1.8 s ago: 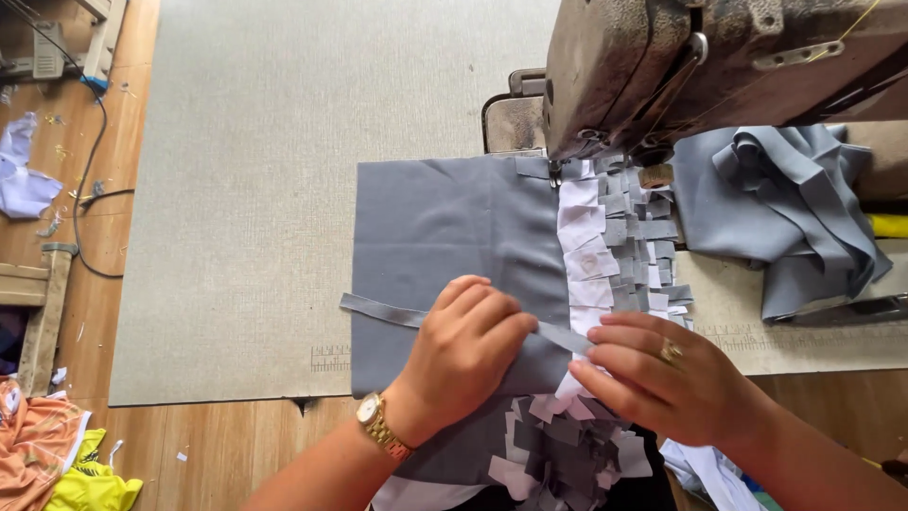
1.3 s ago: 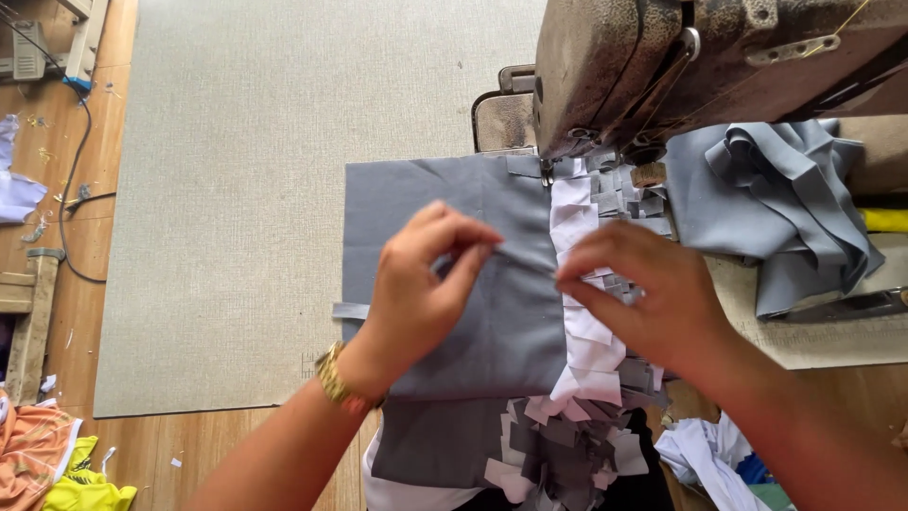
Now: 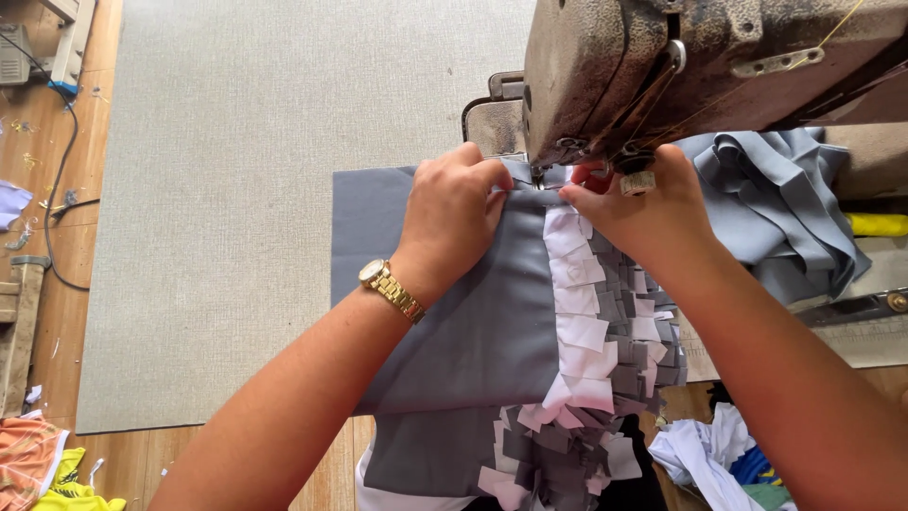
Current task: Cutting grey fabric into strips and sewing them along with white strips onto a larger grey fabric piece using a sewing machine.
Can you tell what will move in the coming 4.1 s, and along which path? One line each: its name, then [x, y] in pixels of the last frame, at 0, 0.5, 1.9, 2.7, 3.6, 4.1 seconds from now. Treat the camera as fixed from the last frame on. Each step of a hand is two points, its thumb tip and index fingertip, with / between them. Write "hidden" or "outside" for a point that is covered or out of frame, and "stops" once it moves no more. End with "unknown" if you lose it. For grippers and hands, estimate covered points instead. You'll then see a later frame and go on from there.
narrow grey fabric strip: [522, 199] [529, 199] [528, 190] [427, 214] stops
left hand: [501, 196]/[502, 188] [524, 251]/[533, 214] [515, 251]/[517, 182] [525, 267]/[533, 204] [525, 268]/[530, 222] [524, 268]/[527, 205]
right hand: [564, 200]/[580, 188] [558, 238]/[550, 216] [560, 241]/[558, 202] [562, 243]/[556, 208] [570, 240]/[583, 243] [566, 241]/[552, 209]

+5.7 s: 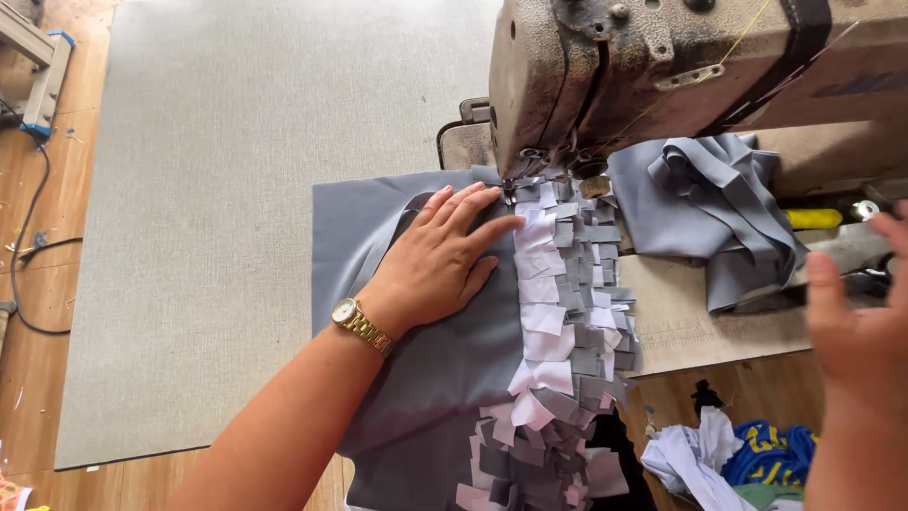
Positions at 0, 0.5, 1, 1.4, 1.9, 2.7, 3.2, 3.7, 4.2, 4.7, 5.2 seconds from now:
narrow grey fabric strip: [394, 223] [443, 197] [452, 196] [448, 203] [448, 204] [423, 196] [406, 263] [411, 271] [412, 273] [463, 336] [455, 310]
black tailor's scissors: [794, 288] [794, 288] [667, 328] [563, 360] [512, 286] [770, 222] [751, 211] stops
large grey fabric with grey and white fringe: [474, 304] [476, 302] [476, 302] [476, 302] [476, 302] [476, 302] [482, 304] [492, 304] [494, 307] [503, 315] [489, 304]
left hand: [494, 257]/[517, 218] [441, 205]/[433, 181] [436, 199]/[429, 209] [435, 204]/[422, 222] [438, 208]/[423, 221] [423, 215]/[406, 222] [401, 286]/[396, 288] [405, 298]/[402, 302] [411, 299]/[400, 299] [464, 347]/[463, 352] [458, 323]/[441, 329]

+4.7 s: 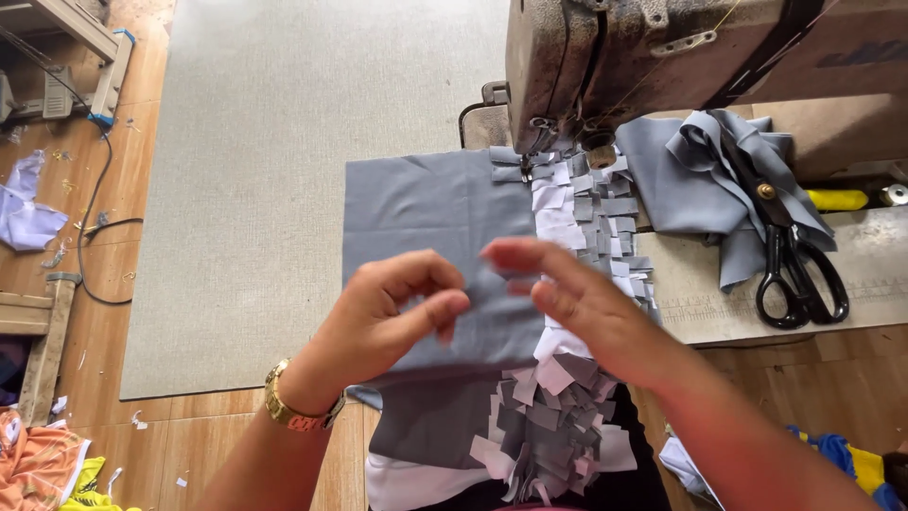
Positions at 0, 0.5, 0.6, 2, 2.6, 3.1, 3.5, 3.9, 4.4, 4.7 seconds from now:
narrow grey fabric strip: [465, 291] [463, 274] [462, 272] [499, 265] [517, 190] [443, 202] [441, 196] [438, 188] [442, 188] [445, 185]
left hand: [465, 300]/[464, 305] [465, 286]/[450, 291] [465, 289]/[450, 292] [482, 263]/[477, 269] [491, 192]/[485, 185] [517, 228]/[524, 193] [512, 232]/[516, 190] [507, 225]/[513, 185] [516, 242]/[518, 194] [516, 243]/[519, 195]
right hand: [538, 281]/[494, 242] [534, 264]/[534, 226] [539, 263]/[538, 223] [521, 268]/[522, 274] [553, 187]/[568, 181] [553, 174]/[565, 176] [554, 182]/[569, 175] [555, 184]/[553, 168] [547, 218]/[533, 199] [550, 219]/[532, 196]

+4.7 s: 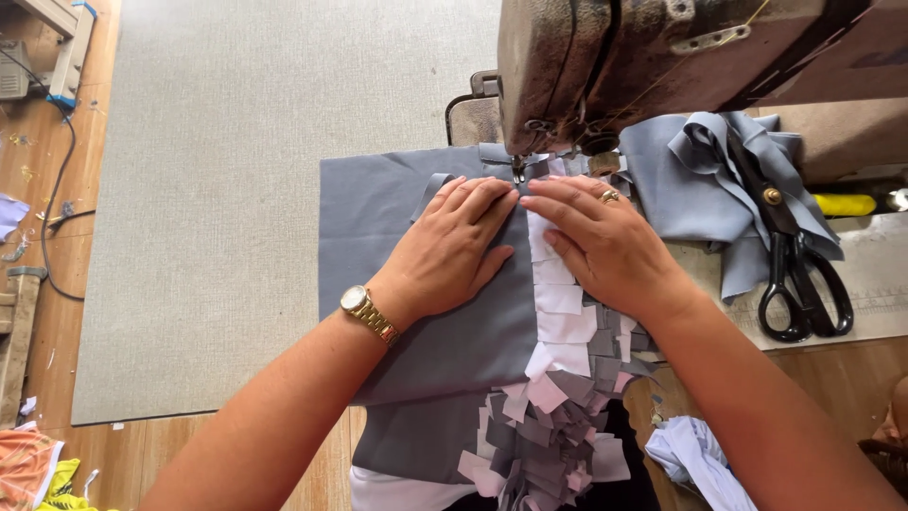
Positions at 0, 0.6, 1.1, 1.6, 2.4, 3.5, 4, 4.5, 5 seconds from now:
narrow grey fabric strip: [433, 187] [429, 179] [428, 176] [417, 168] [444, 173] [425, 148] [384, 172] [416, 225] [499, 291]
black tailor's scissors: [772, 197] [772, 197] [772, 197] [772, 197] [761, 241] [526, 236] [674, 306] [726, 195] [729, 194]
left hand: [510, 250]/[513, 198] [500, 238]/[509, 195] [497, 233]/[509, 191] [485, 214]/[497, 167] [385, 153]/[396, 154] [358, 154]/[393, 121] [363, 141]/[385, 152] [404, 209]/[409, 202] [464, 285]/[477, 280]
right hand: [547, 227]/[528, 201] [543, 224]/[534, 200] [545, 209]/[534, 190] [621, 235]/[626, 192] [827, 378]/[798, 343] [589, 280]/[569, 319] [702, 391]/[711, 381] [731, 296]/[771, 272] [560, 317]/[542, 260]

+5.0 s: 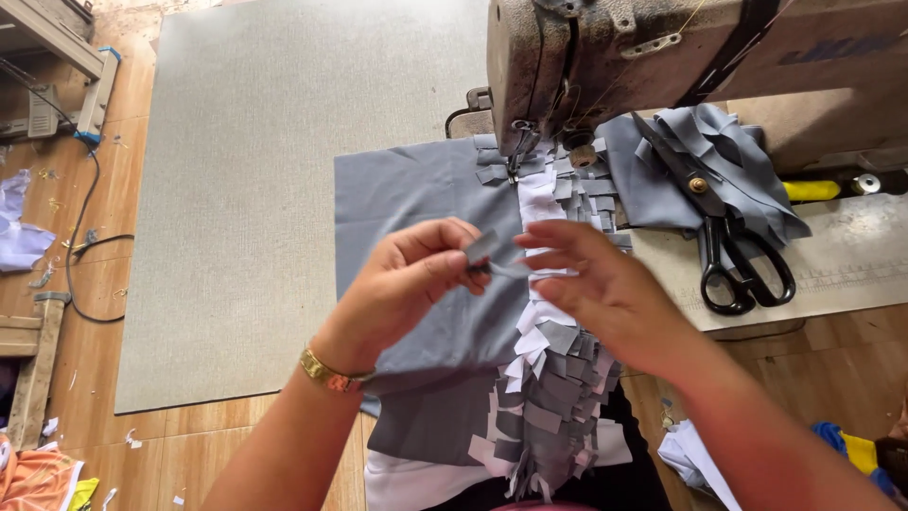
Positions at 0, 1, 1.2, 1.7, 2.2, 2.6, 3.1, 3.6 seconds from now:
narrow grey fabric strip: [490, 264] [515, 183] [520, 183] [514, 185] [513, 180] [517, 182] [520, 181] [529, 179]
left hand: [460, 259]/[471, 256] [472, 189]/[483, 185] [488, 199]/[495, 185] [503, 221]/[510, 196] [497, 218]/[506, 185] [494, 231]/[502, 181] [492, 236]/[497, 179] [492, 240]/[504, 187]
right hand: [546, 289]/[529, 243] [549, 177]/[549, 167] [555, 185]/[569, 170] [529, 203]/[521, 195] [533, 204]/[522, 183] [533, 206]/[527, 180] [536, 211]/[537, 172] [544, 214]/[570, 158]

